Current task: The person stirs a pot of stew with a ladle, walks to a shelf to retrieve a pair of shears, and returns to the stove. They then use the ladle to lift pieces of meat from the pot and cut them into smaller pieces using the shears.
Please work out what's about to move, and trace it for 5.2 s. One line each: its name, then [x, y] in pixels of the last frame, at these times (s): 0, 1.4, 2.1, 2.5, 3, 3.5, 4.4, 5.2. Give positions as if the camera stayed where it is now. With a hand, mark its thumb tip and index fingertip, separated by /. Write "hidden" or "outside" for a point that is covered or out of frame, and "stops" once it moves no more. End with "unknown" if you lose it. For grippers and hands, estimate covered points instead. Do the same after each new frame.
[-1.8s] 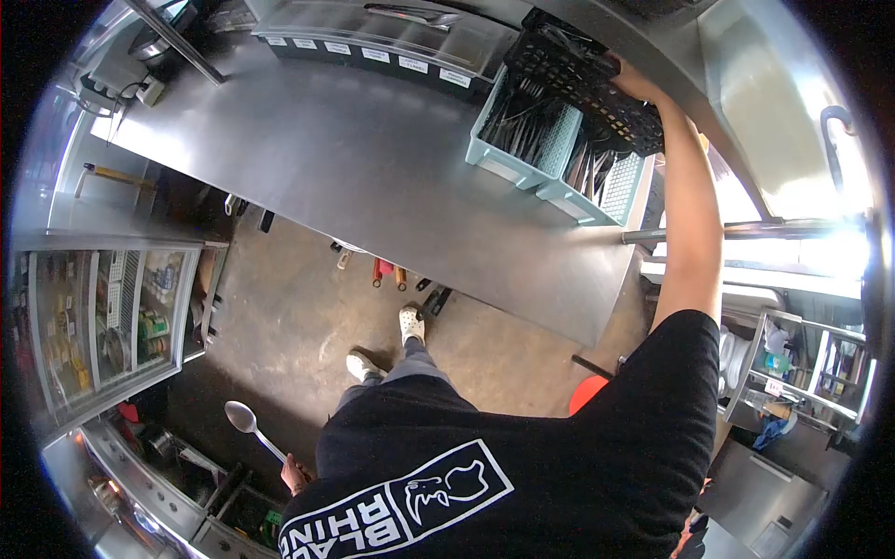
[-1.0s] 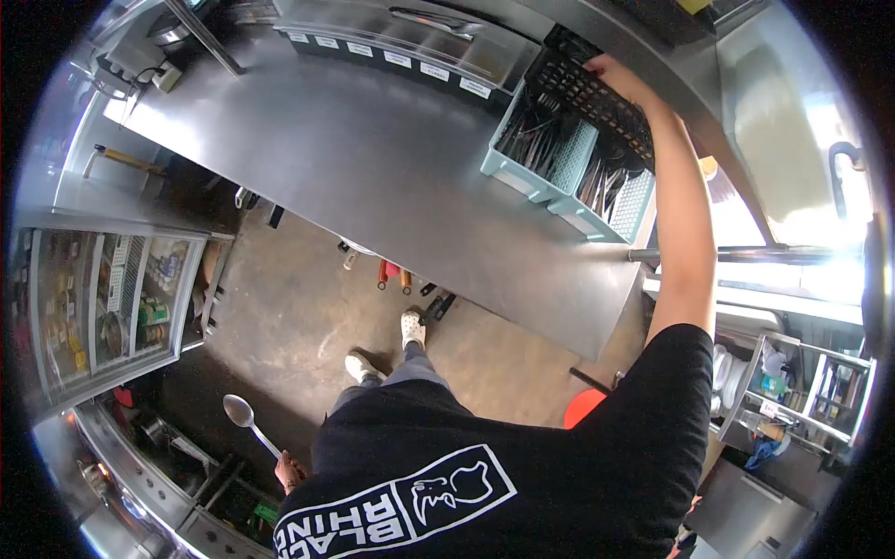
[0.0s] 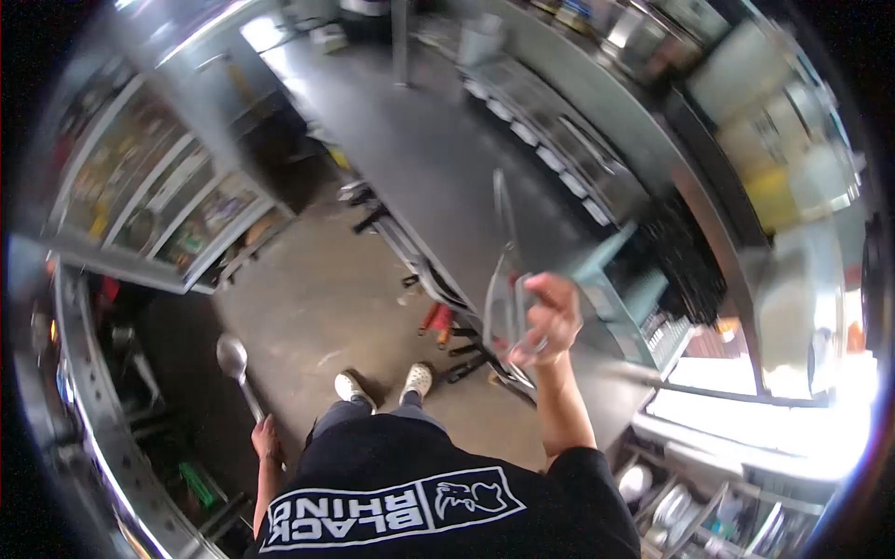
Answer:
long metal serving spoon: [243, 382] [74, 360] [36, 371] hidden hidden [33, 342] stops
gray-handled kitchen shears: [506, 273] [96, 360] [47, 318] [41, 322] [37, 318] [40, 322] [40, 319] [30, 310]
left hand: [269, 414]/[270, 425] [84, 356]/[89, 363] [46, 387]/[46, 390] unknown
right hand: [502, 347]/[526, 314] [100, 361]/[103, 357] [49, 319]/[50, 318] [42, 318]/[43, 319] [37, 314]/[37, 316] [38, 314]/[39, 315] [38, 311]/[39, 313] [29, 300]/[27, 299]

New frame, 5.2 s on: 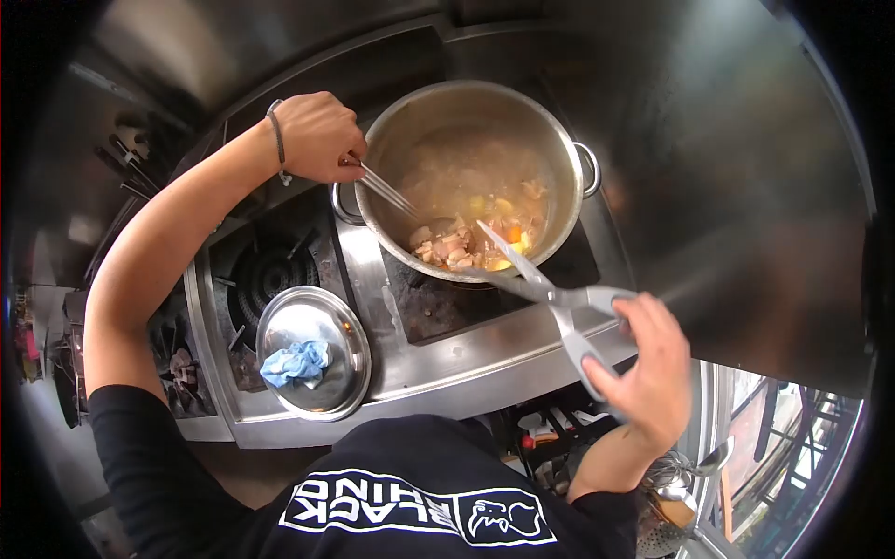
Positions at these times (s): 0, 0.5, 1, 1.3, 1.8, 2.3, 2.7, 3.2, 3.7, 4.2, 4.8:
long metal serving spoon: [400, 203] [395, 208] [399, 202] [396, 181] [407, 175] [395, 162] [399, 171] [384, 158] [381, 160] [368, 143] [363, 150]
gray-handled kitchen shears: [555, 298] [478, 246] [483, 222] [519, 197] [472, 231] [525, 188] [506, 241] [510, 200] [506, 239] [468, 206] [482, 193]
left hand: [352, 169]/[336, 161] [349, 175]/[336, 167] [353, 170]/[339, 159] [349, 156]/[332, 153] [366, 149]/[350, 141] [347, 135]/[326, 131] [357, 145]/[336, 135] [331, 138]/[319, 131] [322, 143]/[308, 136] [311, 127]/[295, 121] [310, 139]/[293, 132]
right hand: [594, 357]/[617, 309] [530, 245]/[530, 231] [532, 224]/[539, 230] [582, 201]/[586, 199] [520, 220]/[520, 215] [585, 187]/[588, 191] [506, 222]/[531, 207] [550, 203]/[560, 186] [518, 226]/[524, 219] [525, 211]/[534, 201] [527, 188]/[537, 189]

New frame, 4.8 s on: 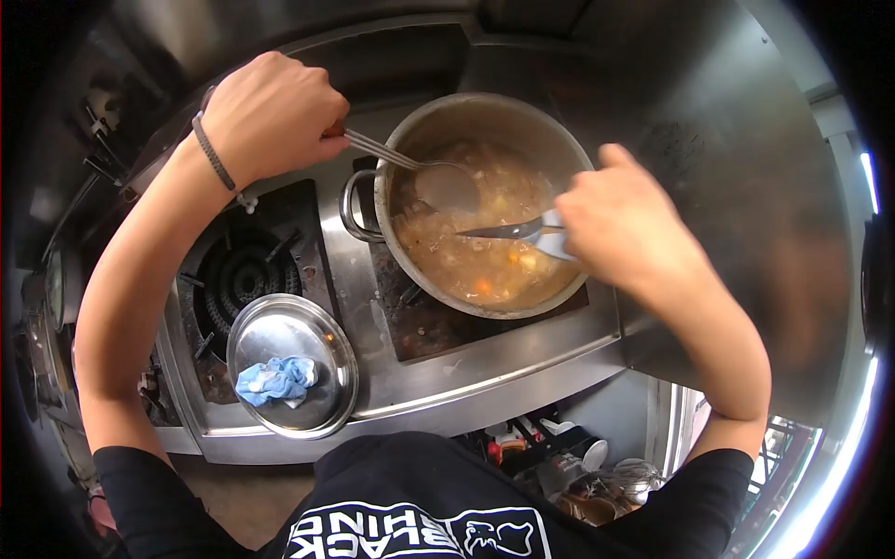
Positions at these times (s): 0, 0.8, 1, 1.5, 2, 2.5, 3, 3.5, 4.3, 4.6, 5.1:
long metal serving spoon: [400, 159] [445, 223] [450, 222] [459, 224] [451, 222] [451, 213] [439, 214] [455, 209] [449, 209] [452, 202] [449, 197]
gray-handled kitchen shears: [529, 231] [643, 291] [640, 293] [587, 279] [575, 263] [568, 260] [580, 251] [586, 264] [577, 263] [577, 261] [579, 247]
left hand: [336, 135]/[314, 123] [404, 187]/[385, 171] [401, 184]/[387, 170] [404, 186]/[380, 170] [391, 188]/[367, 173] [383, 182]/[355, 169] [370, 186]/[342, 178] [381, 180]/[344, 171] [378, 187]/[346, 180] stops
right hand: [577, 234]/[587, 237] [694, 334]/[707, 306] [687, 335]/[699, 306] [625, 309]/[658, 287] [602, 308]/[656, 276] [591, 302]/[638, 275] [621, 275]/[634, 255] [615, 307]/[662, 286] [627, 281]/[647, 271] [602, 310]/[657, 287] [615, 272]/[636, 262]

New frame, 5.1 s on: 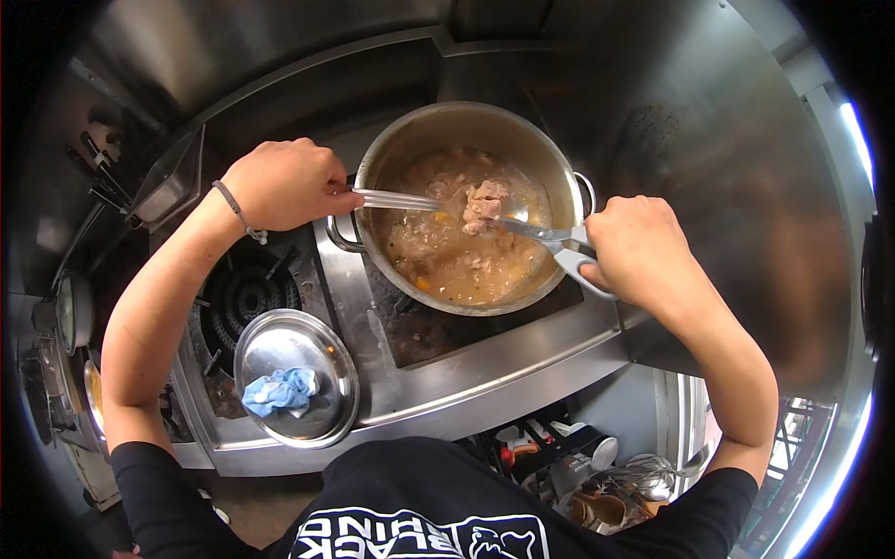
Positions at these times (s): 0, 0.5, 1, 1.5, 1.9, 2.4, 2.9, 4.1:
long metal serving spoon: [420, 203] [423, 205] [424, 189] [400, 181] [407, 161] [433, 197] [443, 191] [421, 240]
gray-handled kitchen shears: [550, 238] [555, 242] [549, 230] [593, 207] [609, 205] [617, 227] [620, 233] [585, 271]
left hand: [356, 199]/[328, 195] [356, 202]/[323, 202] [356, 195]/[325, 191] [337, 191]/[311, 189] [354, 176]/[326, 167] [401, 192]/[375, 184] [395, 176]/[359, 166] [362, 207]/[345, 193]
right hand: [589, 259]/[609, 247] [599, 280]/[634, 248] [588, 266]/[613, 248] [642, 248]/[661, 239] [659, 247]/[680, 243] [663, 271]/[682, 268] [666, 277]/[685, 270] [637, 305]/[652, 269]

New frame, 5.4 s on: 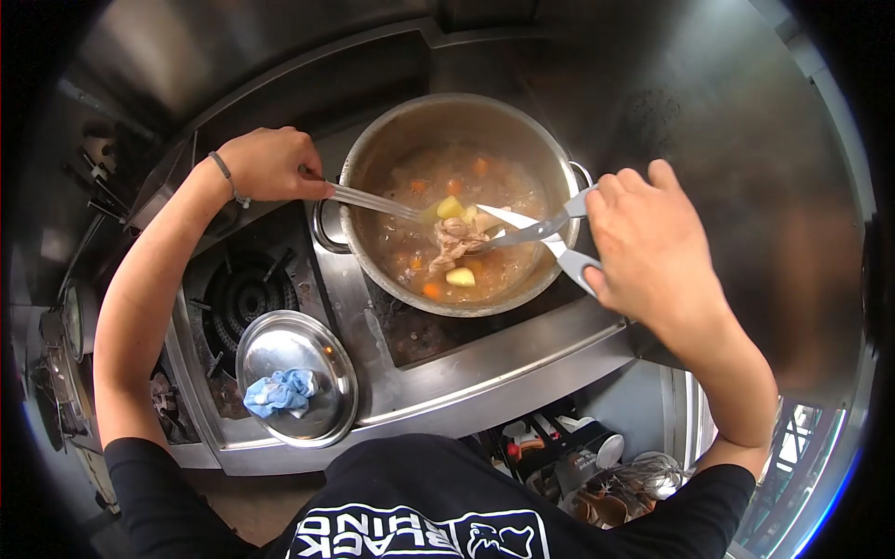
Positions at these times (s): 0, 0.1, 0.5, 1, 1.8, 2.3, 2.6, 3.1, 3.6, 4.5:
long metal serving spoon: [397, 210] [399, 212] [395, 205] [399, 217] [394, 222] [390, 205] [405, 210] [396, 227] [409, 242] [425, 207]
gray-handled kitchen shears: [547, 229] [535, 230] [528, 216] [522, 220] [529, 222] [549, 200] [545, 202] [628, 196] [604, 262] [631, 215]
left hand: [328, 191]/[305, 185] [329, 193]/[306, 186] [325, 189]/[300, 183] [333, 196]/[313, 189] [320, 203]/[300, 195] [305, 196]/[285, 188] [318, 196]/[292, 191] [329, 211]/[302, 198] [343, 214]/[326, 203] [382, 196]/[355, 188]
right hand: [601, 257]/[615, 226] [591, 245]/[601, 225] [583, 231]/[592, 249] [580, 227]/[591, 245] [588, 240]/[600, 260] [613, 222]/[617, 238] [610, 230]/[613, 243] [688, 245]/[706, 243] [658, 294]/[676, 270] [686, 257]/[705, 234]

